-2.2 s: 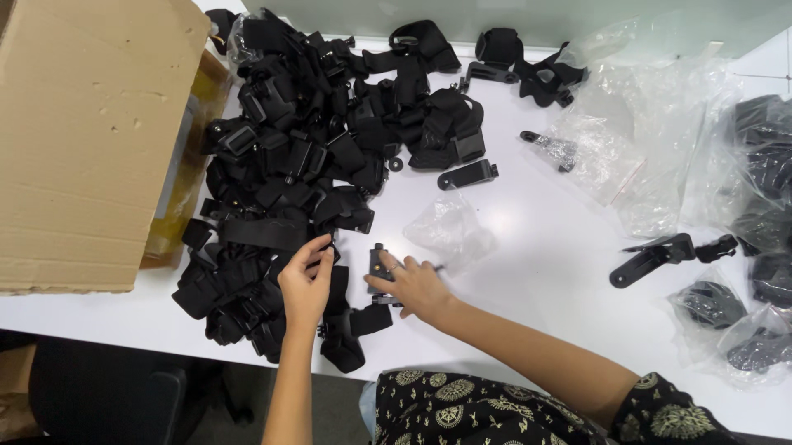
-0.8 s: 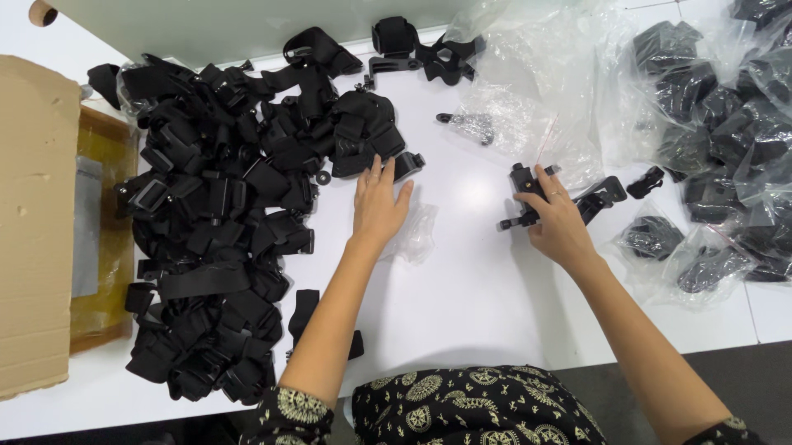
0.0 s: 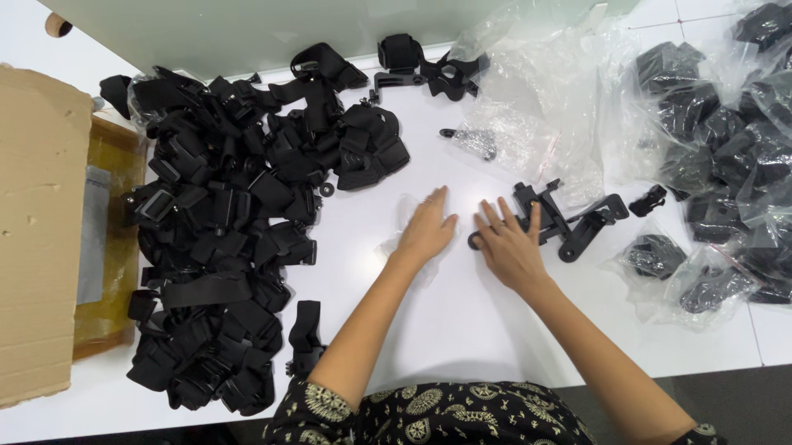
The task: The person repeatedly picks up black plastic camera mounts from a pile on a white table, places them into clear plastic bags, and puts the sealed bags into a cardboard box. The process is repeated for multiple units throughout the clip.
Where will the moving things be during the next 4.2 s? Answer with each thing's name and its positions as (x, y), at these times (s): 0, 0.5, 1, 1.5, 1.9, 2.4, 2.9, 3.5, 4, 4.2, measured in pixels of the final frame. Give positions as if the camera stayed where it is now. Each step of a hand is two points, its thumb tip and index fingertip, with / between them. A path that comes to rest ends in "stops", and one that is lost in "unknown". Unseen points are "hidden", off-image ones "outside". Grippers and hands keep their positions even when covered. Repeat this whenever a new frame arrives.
black L-shaped bracket: (470, 140) (470, 140) (475, 129) (487, 154) stops
black head strap mount: (453, 75) (453, 75) (453, 75) (453, 75) (457, 64) (430, 101) (404, 167) (446, 263) (436, 268) (428, 270)
heap of empty clear plastic bags: (544, 105) (547, 96) (558, 98) (551, 87) (554, 91) (543, 92) (534, 99) stops
left hand: (454, 216)/(443, 185) (431, 195)/(423, 164) (449, 146)/(449, 110) (457, 117)/(461, 105) (478, 95)/(474, 57) (438, 125)/(437, 110) (394, 165)/(393, 159) (434, 261)/(413, 236) (393, 267)/(425, 256) (407, 278)/(420, 257)
right hand: (476, 239)/(476, 217) (509, 147)/(550, 91) (547, 127)/(620, 104) (492, 113)/(535, 47) (513, 99)/(547, 69) (490, 114)/(520, 73) (459, 164)/(459, 152) (470, 251)/(453, 251) (456, 281)/(442, 268) (484, 278)/(472, 266)

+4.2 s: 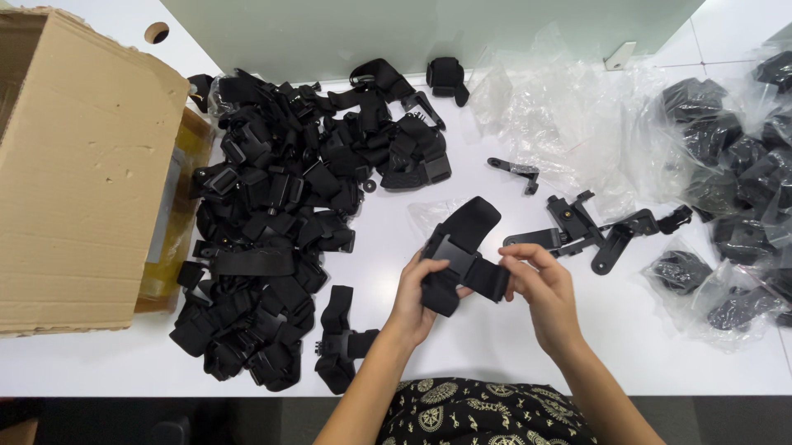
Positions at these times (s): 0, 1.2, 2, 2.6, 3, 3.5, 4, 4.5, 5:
small clear zip bag: (434, 218) (434, 218) (434, 218) (434, 218) (434, 218) (434, 218) (434, 218) (450, 217) (460, 238)
black head strap mount: (460, 257) (475, 266) (472, 281) (459, 269) (468, 274) (478, 273) (516, 268) (504, 257) (490, 233)
left hand: (441, 261)/(452, 246) (442, 274)/(462, 239) (451, 268)/(452, 242) (442, 252)/(439, 232) (474, 279)/(479, 248) (458, 292)/(449, 233) (472, 277)/(483, 240) (429, 233)/(434, 214) (451, 264)/(466, 230)
right hand: (513, 264)/(501, 255) (495, 277)/(489, 267) (495, 280)/(499, 244) (474, 286)/(477, 253) (484, 282)/(468, 278) (509, 265)/(480, 270) (519, 262)/(507, 264) (507, 270)/(507, 252) (483, 258)/(496, 222)

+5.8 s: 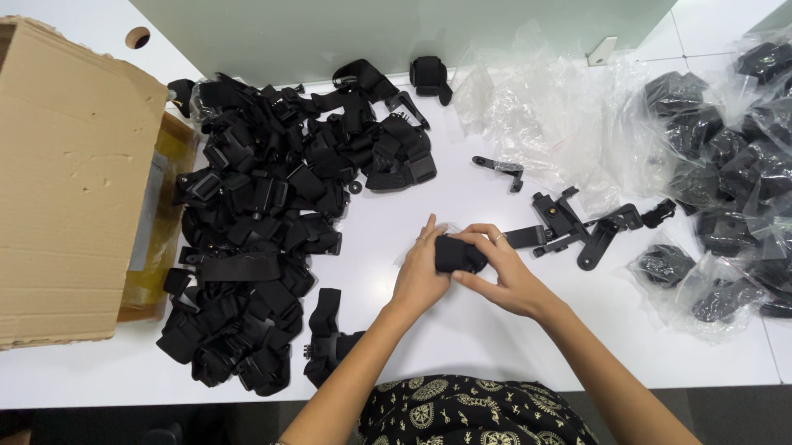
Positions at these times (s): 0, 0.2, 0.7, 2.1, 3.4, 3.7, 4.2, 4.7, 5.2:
small clear zip bag: (436, 250) (436, 253) (443, 260) (442, 262) (443, 271) stops
black head strap mount: (458, 255) (465, 260) (457, 260) (443, 262) (446, 269) stops
left hand: (444, 271)/(444, 228) (438, 281)/(443, 233) (434, 293)/(440, 239) (416, 258)/(422, 260) (415, 277)/(409, 260) (413, 272)/(412, 263) (411, 269)/(402, 230) (420, 267)/(419, 265) (418, 264)/(418, 260)
right hand: (455, 279)/(451, 241) (462, 266)/(464, 251) (447, 263)/(452, 256) (478, 261)/(464, 263) (477, 276)/(482, 276) (485, 269)/(483, 252) (480, 266)/(486, 256) (476, 264)/(476, 259) (475, 264)/(471, 257)

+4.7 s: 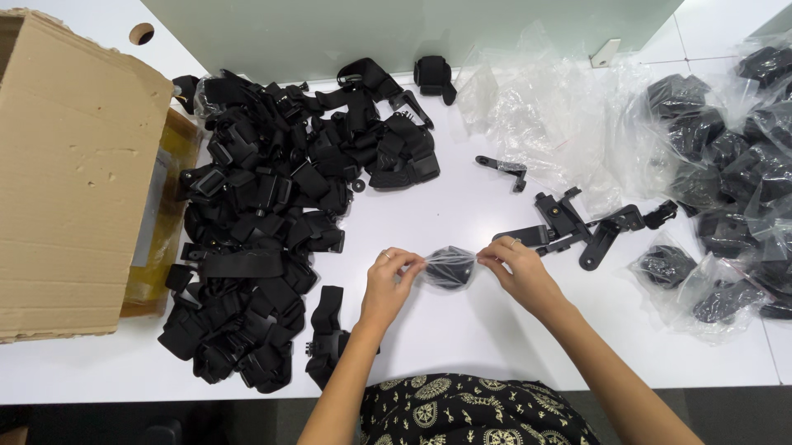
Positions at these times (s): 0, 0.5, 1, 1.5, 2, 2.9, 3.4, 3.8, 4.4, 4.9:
small clear zip bag: (449, 268) (447, 268) (451, 270) (452, 271) (452, 272) (450, 276) (404, 264) (294, 250) outside outside
black head strap mount: (449, 267) (447, 268) (451, 270) (452, 271) (452, 273) (450, 276) (404, 264) (296, 251) outside outside
left hand: (425, 265)/(423, 263) (422, 261)/(422, 257) (433, 265)/(429, 263) (440, 264)/(435, 262) (445, 269)/(441, 265) (445, 272)/(441, 273) (397, 265)/(386, 263) (284, 253)/(257, 256) outside outside
right hand: (480, 262)/(480, 258) (479, 262)/(475, 255) (475, 268)/(476, 263) (470, 275)/(470, 266) (467, 271)/(469, 266) (456, 277)/(459, 270) (416, 262)/(417, 255) (318, 246)/(335, 230) (16, 226)/(41, 201) outside

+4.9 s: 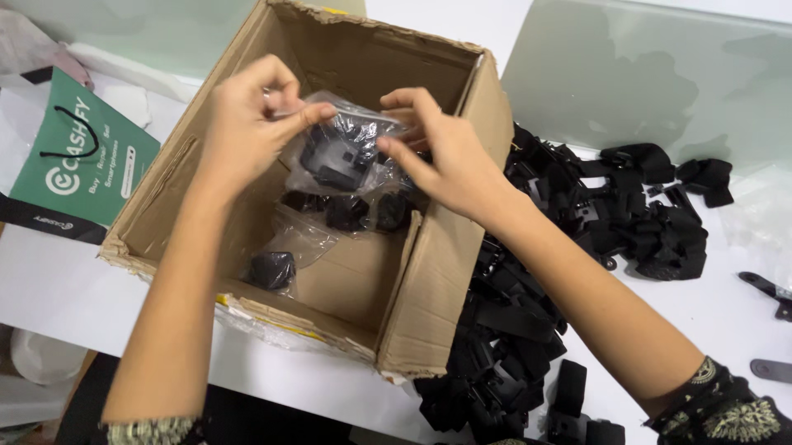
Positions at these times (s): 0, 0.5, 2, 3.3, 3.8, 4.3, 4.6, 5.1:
small clear zip bag: (346, 142) (321, 244) (377, 267) hidden hidden hidden hidden hidden
black head strap mount: (343, 151) (319, 255) (373, 273) hidden hidden hidden hidden hidden
black head strap mount: (569, 418) (569, 418) (569, 418) (655, 388) stops
left hand: (327, 108)/(290, 111) (315, 225)/(320, 224) (401, 205)/(410, 170) (595, 410)/(586, 374) (631, 372)/(615, 335) (662, 349)/(636, 318) (668, 345)/(642, 314) (672, 351)/(651, 319)
right hand: (382, 144)/(389, 110) (383, 184)/(392, 164) (531, 314)/(531, 280) (648, 415)/(669, 396) (744, 388)/(757, 368) outside outside outside

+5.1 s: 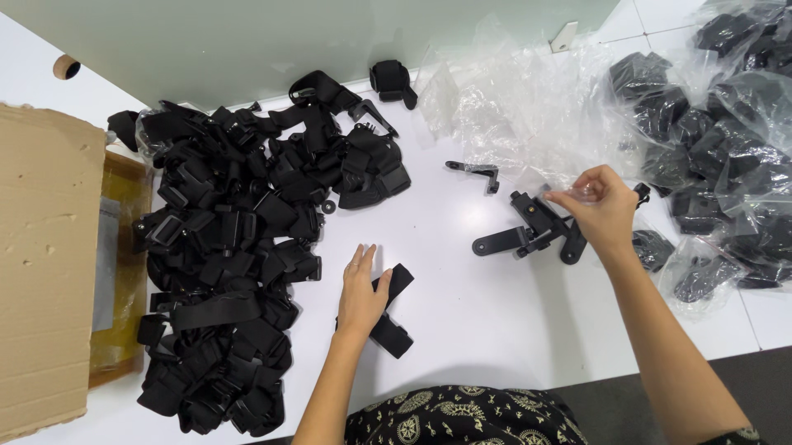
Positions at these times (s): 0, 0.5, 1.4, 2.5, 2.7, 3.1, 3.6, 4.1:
small clear zip bag: (551, 173) (476, 247) (431, 282) (425, 295) (428, 293) (441, 284) (435, 286) (437, 274)
left hand: (388, 272)/(372, 248) (420, 273)/(419, 253) (420, 288)/(417, 275) (432, 299)/(419, 273) (437, 299)/(425, 276) (418, 299)/(411, 285) (431, 302)/(432, 286) (423, 303)/(433, 278)
right hand: (550, 190)/(578, 188) (533, 209)/(541, 200) (453, 290)/(458, 277) (448, 294)/(449, 278) (450, 297)/(456, 284) (477, 274)/(471, 270) (449, 297)/(444, 275) (468, 283)/(459, 257)

